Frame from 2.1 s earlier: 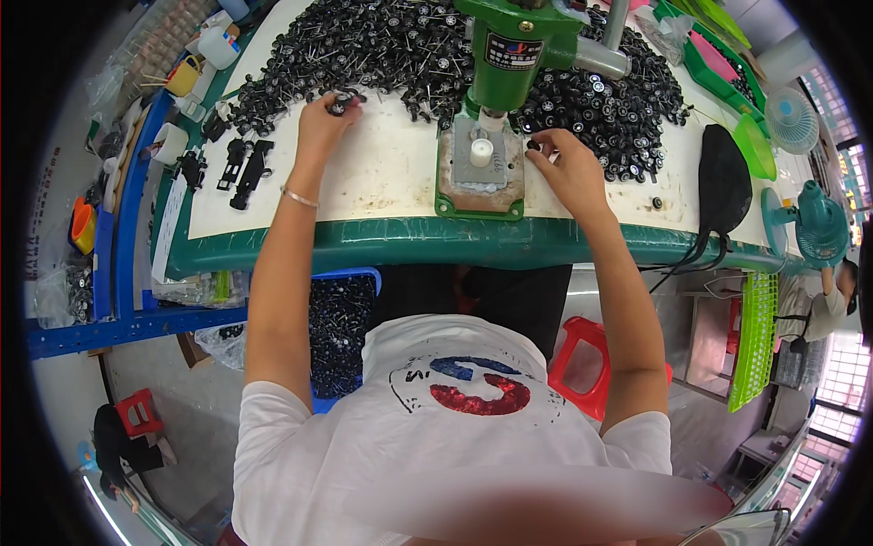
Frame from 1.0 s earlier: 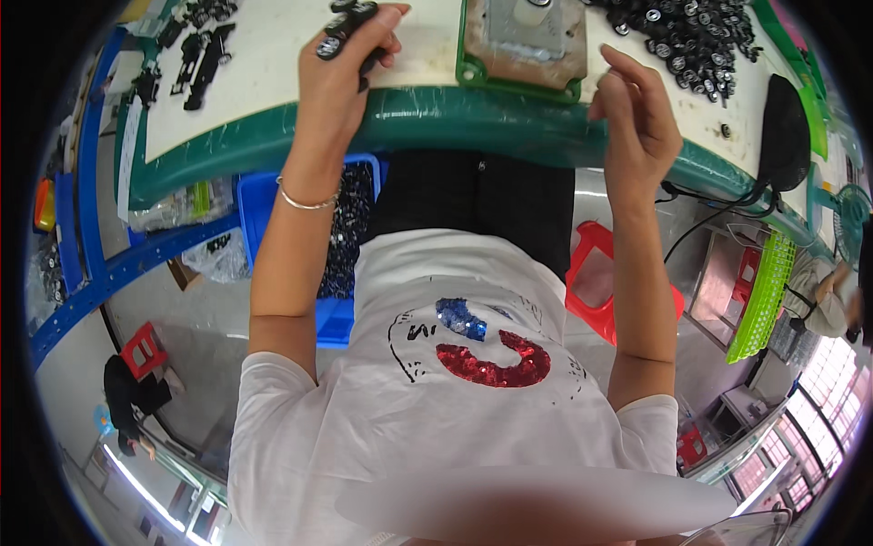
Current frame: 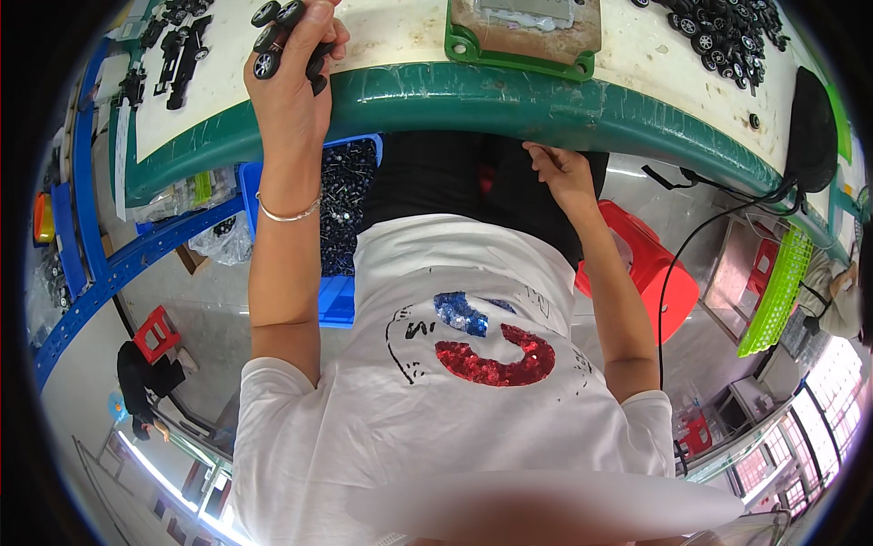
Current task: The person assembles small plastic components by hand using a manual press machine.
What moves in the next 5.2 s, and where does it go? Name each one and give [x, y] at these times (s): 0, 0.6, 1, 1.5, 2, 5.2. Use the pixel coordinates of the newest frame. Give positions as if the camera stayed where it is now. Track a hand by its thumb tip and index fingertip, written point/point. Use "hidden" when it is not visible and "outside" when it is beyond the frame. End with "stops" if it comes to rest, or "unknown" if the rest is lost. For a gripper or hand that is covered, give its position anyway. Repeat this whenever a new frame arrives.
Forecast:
bunch of black wheel axles: [280, 37] [237, 106] hidden hidden hidden hidden
bunch of black wheel axles: hidden hidden hidden [210, 51] [215, 44] outside
left hand: [298, 17]/[323, 0] [270, 126]/[276, 109] [248, 121]/[244, 92] [205, 57]/[199, 43] [229, 35]/[228, 32] outside
right hand: [534, 151]/[526, 146] [544, 154]/[540, 148] [538, 151]/[536, 146] [549, 161]/[545, 157] [551, 170]/[546, 165] unknown

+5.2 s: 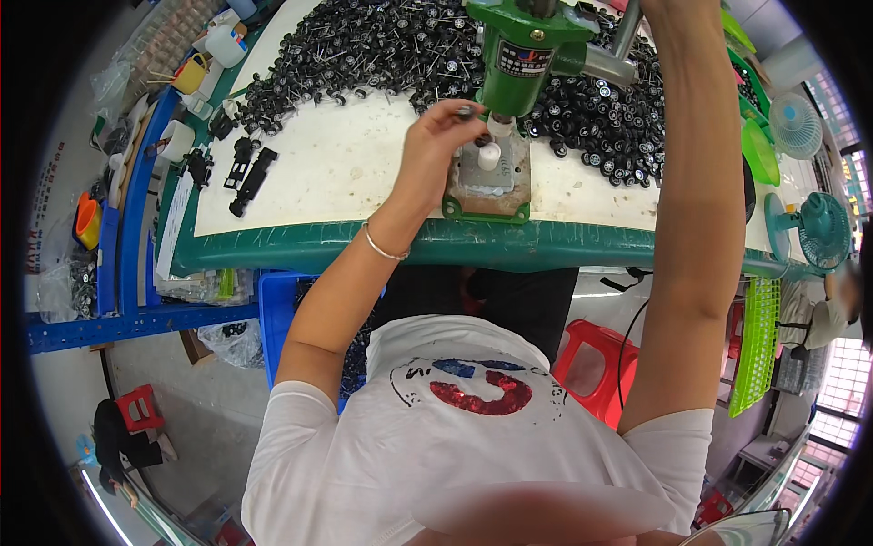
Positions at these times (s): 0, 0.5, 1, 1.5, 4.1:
bunch of black wheel axles: [467, 116] [430, 123] [386, 126] [404, 143] [457, 145]
small black wheel: hidden hidden [562, 150] [552, 152] [491, 155]
metal axle with black wheel: hidden hidden [413, 100] [439, 133] hidden
left hand: [475, 128]/[475, 112] [452, 128]/[447, 124] [406, 99]/[410, 97] [441, 143]/[440, 138] [494, 145]/[495, 129]

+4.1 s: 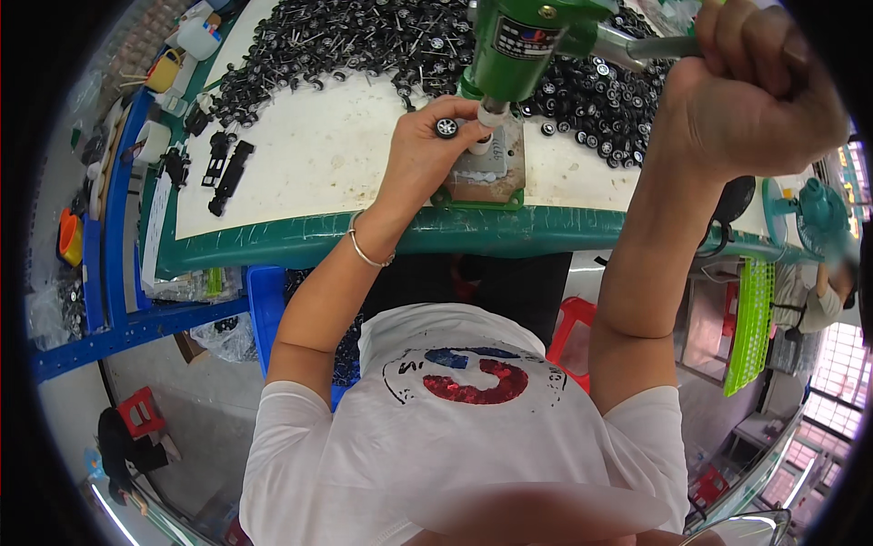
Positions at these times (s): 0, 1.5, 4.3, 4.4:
metal press lever: hidden [629, 13] [673, 44] [671, 41]
bunch of black wheel axles: [446, 128] [373, 121] [452, 121] [451, 121]
small black wheel: hidden [546, 128] [483, 137] [483, 137]
left hand: [486, 128]/[487, 110] [411, 113]/[409, 123] [490, 124]/[489, 104] [490, 124]/[489, 105]

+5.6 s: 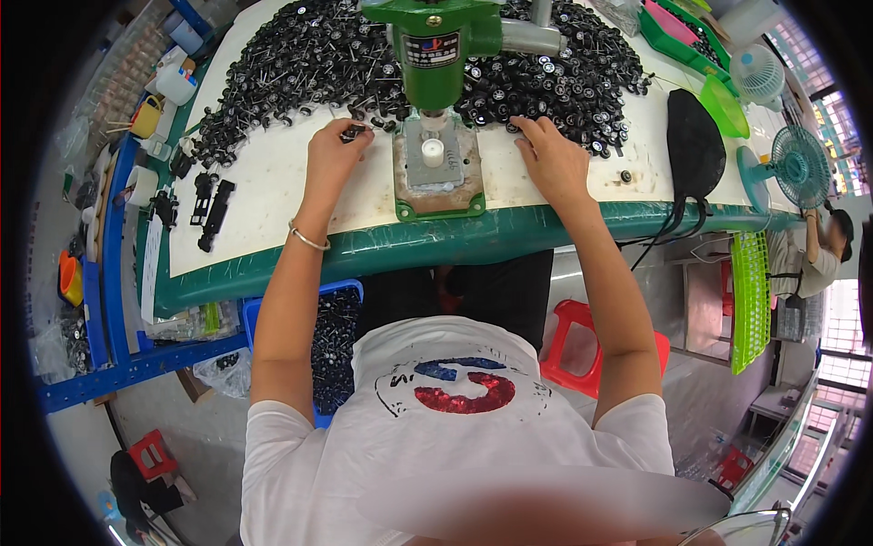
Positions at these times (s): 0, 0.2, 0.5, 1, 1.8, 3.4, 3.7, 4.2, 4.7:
metal press lever: [542, 12] [542, 12] [542, 12] [542, 12] [542, 12] [524, 12] [483, 17] [503, 18] outside
bunch of black wheel axles: [352, 132] [339, 145] [353, 149] [357, 150] [370, 147] [404, 141] [406, 139] [405, 136] [366, 144]
small black wheel: [514, 127] [517, 127] [509, 128] [435, 145] [433, 145] [436, 150] [436, 150] [436, 150] hidden
metal axle with black wheel: hidden [363, 119] [371, 126] [389, 120] [403, 121] hidden hidden hidden hidden
left hand: [365, 135]/[362, 130] [362, 136]/[364, 131] [381, 138]/[381, 134] [395, 136]/[394, 129] [404, 139]/[400, 134] [440, 138]/[437, 129] [439, 139]/[437, 125] [445, 135]/[436, 113] [366, 123]/[374, 110]
right hand: [521, 142]/[519, 127] [520, 134]/[521, 122] [512, 135]/[517, 123] [446, 154]/[446, 138] [436, 154]/[439, 139] unknown

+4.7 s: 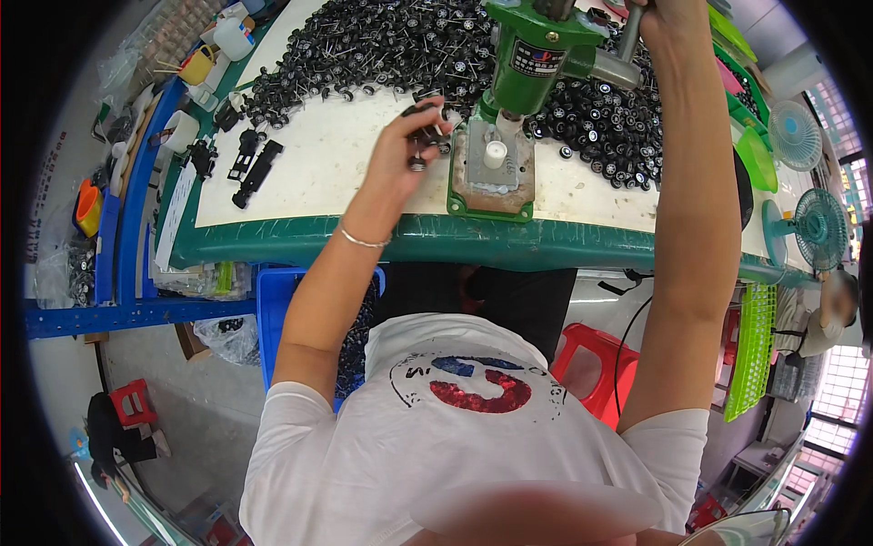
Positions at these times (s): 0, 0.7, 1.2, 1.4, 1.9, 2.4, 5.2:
bunch of black wheel axles: [426, 134] [416, 137] [402, 148] [411, 151] [412, 141] [404, 145] [461, 130]
small black wheel: hidden [563, 151] [562, 159] [557, 158] [496, 149] stops
left hand: [431, 113]/[438, 103] [438, 148]/[438, 139] [419, 120]/[420, 121] [437, 131]/[442, 126] [457, 140]/[458, 142] [450, 144]/[447, 137] [504, 143]/[499, 132]
right hand: outside [563, 159]/[568, 151] [554, 167]/[557, 159] [555, 165]/[554, 153] [503, 157]/[499, 143] [493, 139]/[495, 136] unknown

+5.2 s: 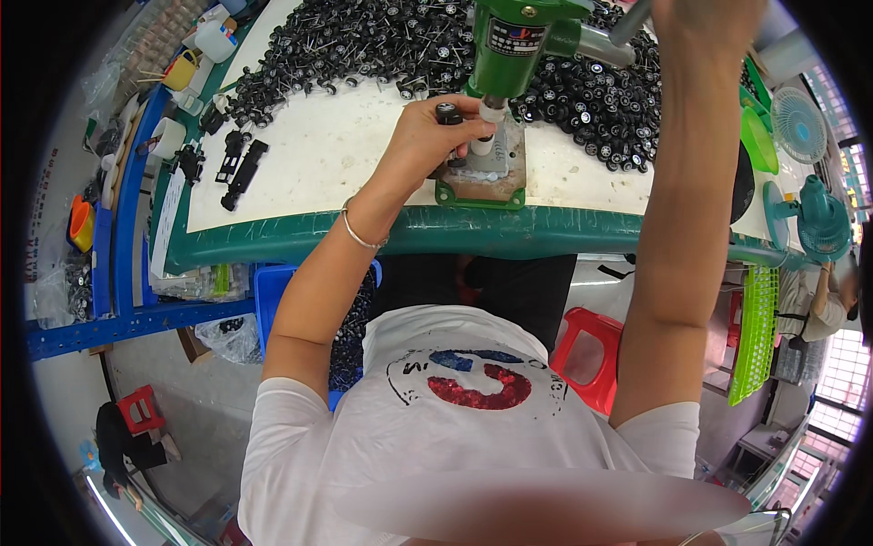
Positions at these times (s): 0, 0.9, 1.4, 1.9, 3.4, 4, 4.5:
small black wheel: hidden hidden hidden hidden [593, 147] [488, 131] [487, 138]
metal axle with black wheel: hidden hidden hidden hidden hidden [435, 127] [488, 121]
left hand: [494, 129]/[489, 118] [339, 184]/[339, 169] [477, 71]/[470, 61] [447, 87]/[436, 82] [394, 133]/[388, 129] [431, 139]/[431, 127] [482, 133]/[481, 124]

